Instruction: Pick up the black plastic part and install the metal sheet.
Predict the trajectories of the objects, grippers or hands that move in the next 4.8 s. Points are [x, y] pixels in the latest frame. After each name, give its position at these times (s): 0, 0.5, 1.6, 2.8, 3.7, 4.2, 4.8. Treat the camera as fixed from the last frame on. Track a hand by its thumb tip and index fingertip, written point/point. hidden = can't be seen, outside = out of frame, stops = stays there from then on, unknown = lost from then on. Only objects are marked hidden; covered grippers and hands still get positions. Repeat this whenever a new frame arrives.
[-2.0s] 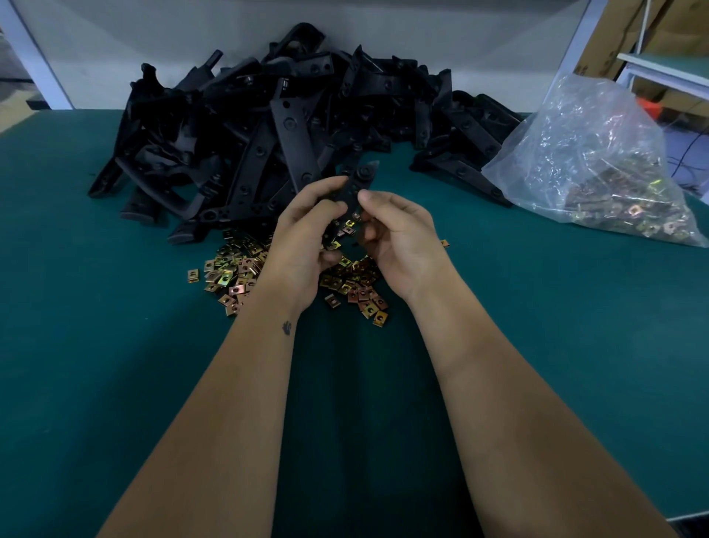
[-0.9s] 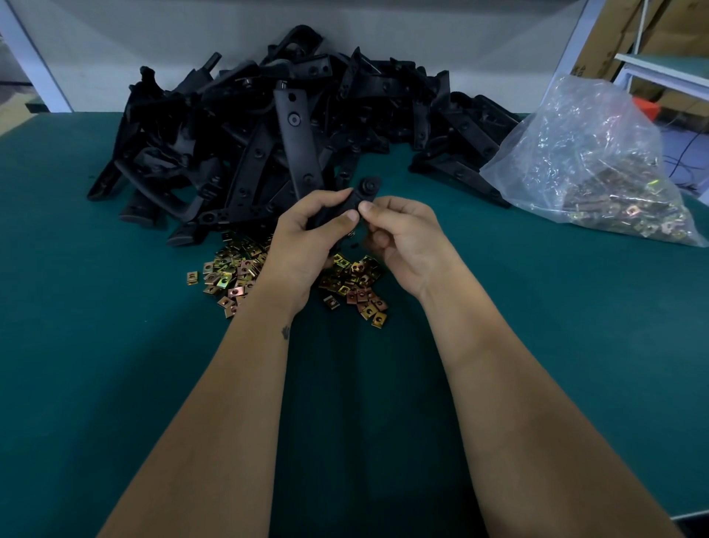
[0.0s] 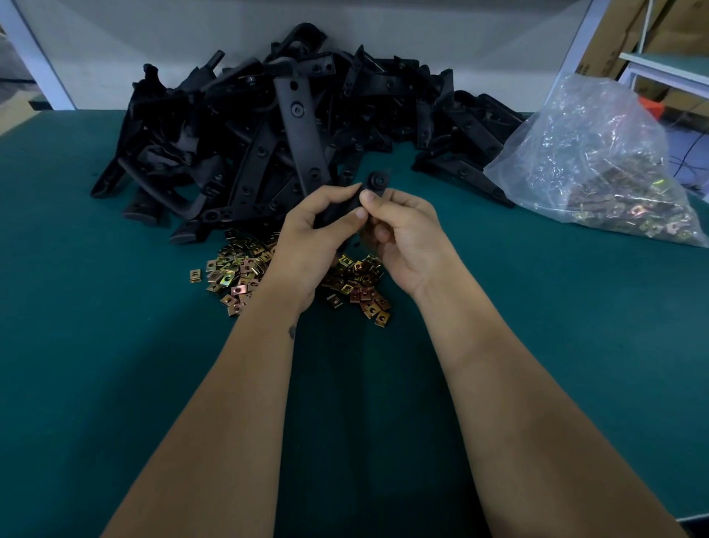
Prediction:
black plastic bracket: [319, 183] [317, 180] [304, 184] [305, 184] [283, 195] stops
brass metal clip: hidden hidden [371, 188] [298, 156] [327, 165] [333, 166] [337, 168]
brass metal clip: hidden hidden hidden [342, 216] [360, 192] [358, 196] [359, 200]
left hand: [366, 205]/[366, 186] [353, 205]/[365, 181] [363, 211]/[363, 184] [309, 185]/[301, 170] [329, 191]/[327, 173] [333, 193]/[331, 174] [336, 197]/[335, 174]
right hand: [359, 199]/[371, 212] [361, 189]/[370, 203] [352, 185]/[358, 206] [350, 223]/[342, 211] [362, 210]/[358, 187] [364, 197]/[357, 198] [364, 197]/[358, 203]

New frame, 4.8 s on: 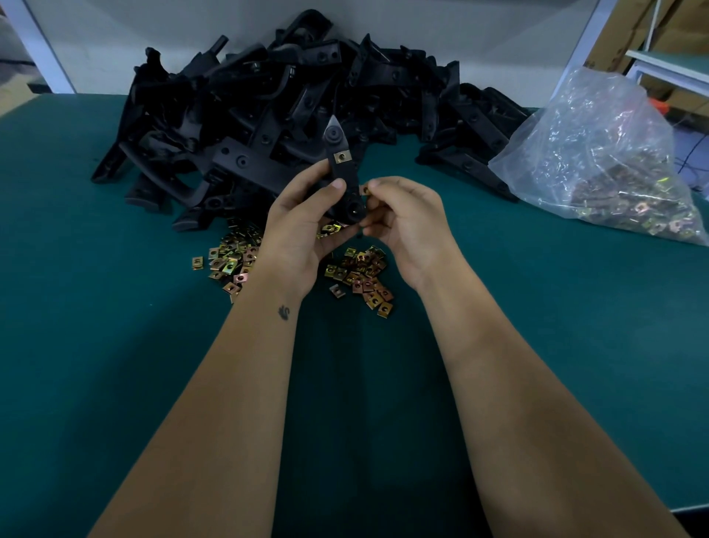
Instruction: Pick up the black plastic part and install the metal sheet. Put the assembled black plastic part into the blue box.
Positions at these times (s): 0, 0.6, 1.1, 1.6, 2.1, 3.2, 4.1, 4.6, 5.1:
black plastic bracket: [290, 181] [288, 179] [270, 187] [286, 182] [329, 179] [621, 216] outside outside hidden
brass metal clip: [342, 156] [344, 160] [319, 152] [337, 143] [362, 132] [663, 160] hidden hidden hidden
brass metal clip: [364, 190] [353, 197] [341, 185] [358, 179] [384, 157] [707, 189] hidden hidden hidden
left hand: [341, 186]/[340, 163] [343, 189]/[339, 167] [329, 183]/[323, 166] [326, 189]/[330, 161] [348, 206]/[358, 167] [548, 218]/[536, 197] outside outside outside
right hand: [369, 187]/[363, 193] [352, 197]/[354, 203] [351, 189]/[350, 190] [348, 189]/[354, 191] [363, 185]/[357, 177] [580, 217]/[568, 213] outside outside outside

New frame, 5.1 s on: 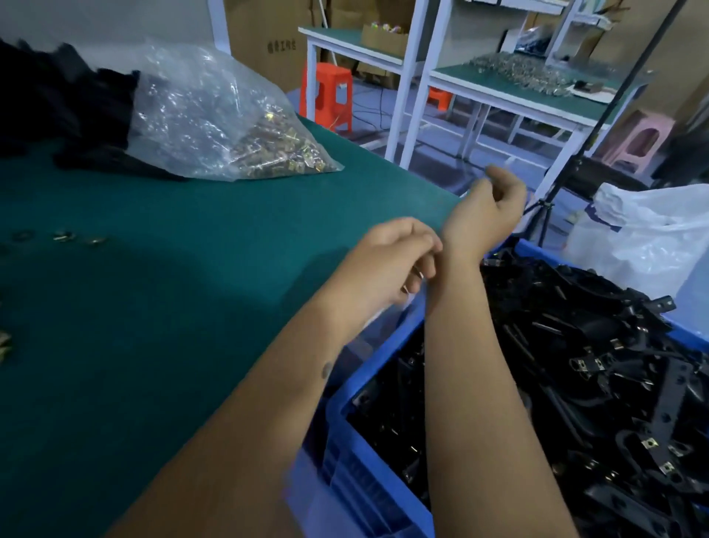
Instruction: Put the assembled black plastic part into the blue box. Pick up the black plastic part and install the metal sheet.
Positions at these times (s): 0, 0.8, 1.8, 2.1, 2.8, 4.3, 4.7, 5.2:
black plastic bracket: [111, 163] [111, 163] outside outside outside outside outside outside
brass metal clip: [21, 236] [21, 236] hidden hidden hidden outside outside outside
left hand: [419, 243]/[434, 253] outside outside outside outside outside outside outside
right hand: [477, 191]/[480, 173] [101, 202]/[97, 176] outside [7, 216]/outside [21, 230]/[7, 201] [44, 251]/[13, 234] outside outside

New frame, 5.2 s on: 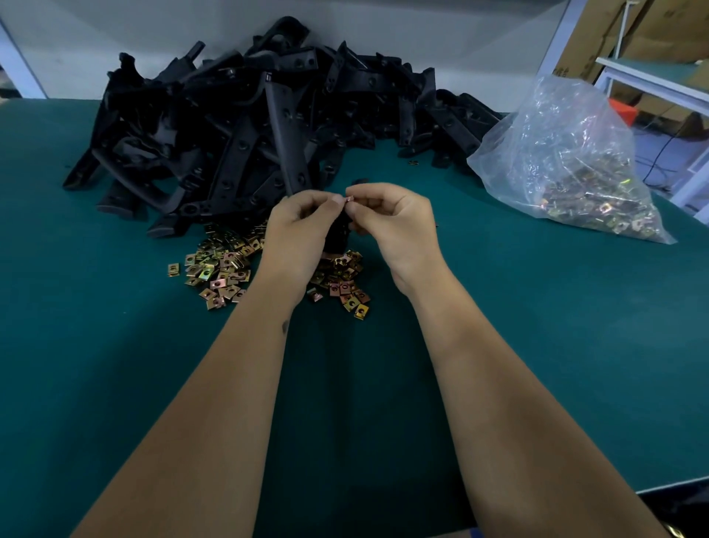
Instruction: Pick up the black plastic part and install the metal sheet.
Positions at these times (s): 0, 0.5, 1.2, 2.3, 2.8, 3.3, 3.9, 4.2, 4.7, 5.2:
black plastic bracket: [301, 189] [298, 192] [294, 185] [295, 184] [296, 185] [300, 185] [283, 183] stops
brass metal clip: [349, 199] [341, 200] [345, 195] [345, 194] [345, 197] [345, 199] [331, 189] [335, 192] stops
left hand: [336, 197]/[350, 201] [328, 191]/[349, 205] [334, 186]/[344, 195] [338, 197]/[345, 191] [337, 202]/[344, 199] [336, 203]/[345, 200] [322, 195]/[331, 195] [329, 195]/[337, 197] [332, 197]/[337, 194] [325, 194]/[329, 190]
right hand: [348, 211]/[345, 195] [344, 210]/[340, 198] [349, 205]/[344, 198] [352, 201]/[352, 198] [349, 204]/[343, 203] [350, 205]/[346, 203] [349, 191]/[336, 193] [343, 193]/[336, 194] [342, 201]/[335, 200] [351, 195]/[344, 193]

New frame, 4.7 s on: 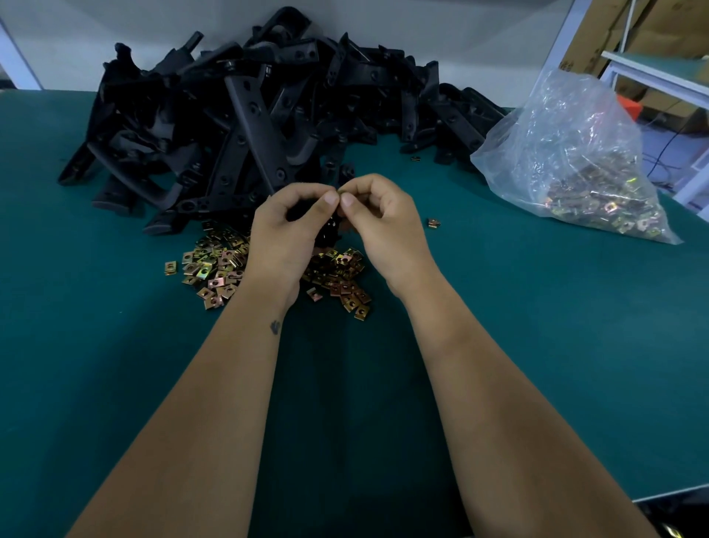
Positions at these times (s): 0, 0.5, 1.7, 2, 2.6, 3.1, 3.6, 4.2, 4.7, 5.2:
black plastic bracket: [284, 181] [283, 182] [260, 185] [256, 187] [264, 186] [280, 178] [292, 177] [297, 175] [296, 176] [304, 178]
brass metal clip: hidden hidden hidden [339, 209] [363, 184] [364, 186] [360, 185] [359, 187] stops
left hand: [333, 194]/[338, 192] [325, 192]/[330, 187] [306, 192]/[303, 173] [303, 191]/[296, 172] [316, 191]/[311, 156] [330, 208]/[330, 169] [334, 214]/[340, 175] [337, 205]/[345, 178] [344, 199]/[344, 174] [352, 205]/[352, 180]
right hand: [343, 199]/[336, 198] [352, 192]/[345, 191] [323, 257]/[332, 251] [341, 217]/[331, 201] [365, 193]/[357, 174] [369, 191]/[361, 179] [362, 193]/[355, 175] [361, 192]/[369, 169] [359, 195]/[370, 175] [357, 194]/[374, 180]

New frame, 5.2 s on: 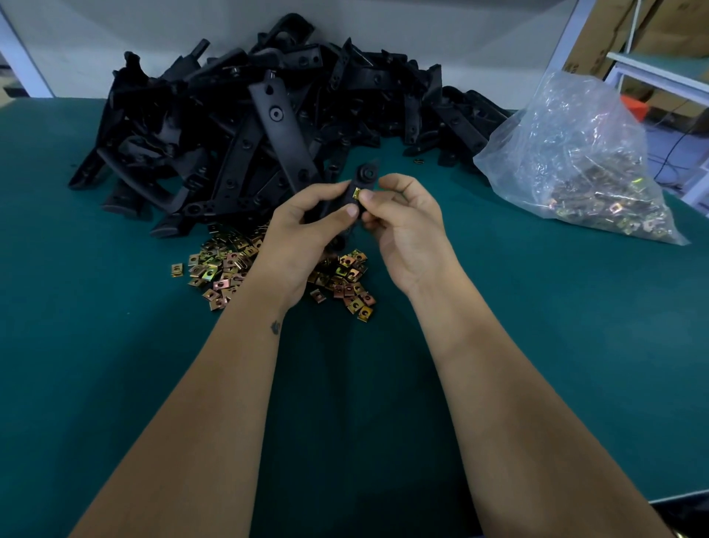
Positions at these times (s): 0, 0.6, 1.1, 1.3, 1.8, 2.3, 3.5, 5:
black plastic bracket: [307, 181] [234, 181] [239, 182] [241, 183] [260, 183] [270, 183] [284, 183] [276, 186]
brass metal clip: [358, 193] [272, 154] [283, 160] [285, 161] [303, 160] [315, 160] [335, 160] [322, 157]
brass metal clip: hidden [321, 262] [321, 262] [319, 262] [346, 203] [349, 185] [348, 198] [336, 193]
left hand: [355, 207]/[355, 183] [278, 173]/[272, 164] [285, 176]/[284, 165] [288, 177]/[286, 164] [298, 173]/[302, 172] [311, 202]/[318, 167] [336, 207]/[332, 163] [316, 184]/[324, 165]
right hand: [359, 197]/[376, 182] [332, 258]/[329, 259] [326, 250]/[326, 251] [312, 258]/[320, 256] [347, 209]/[340, 191] [357, 196]/[351, 177] [352, 193]/[352, 211] [320, 199]/[333, 202]

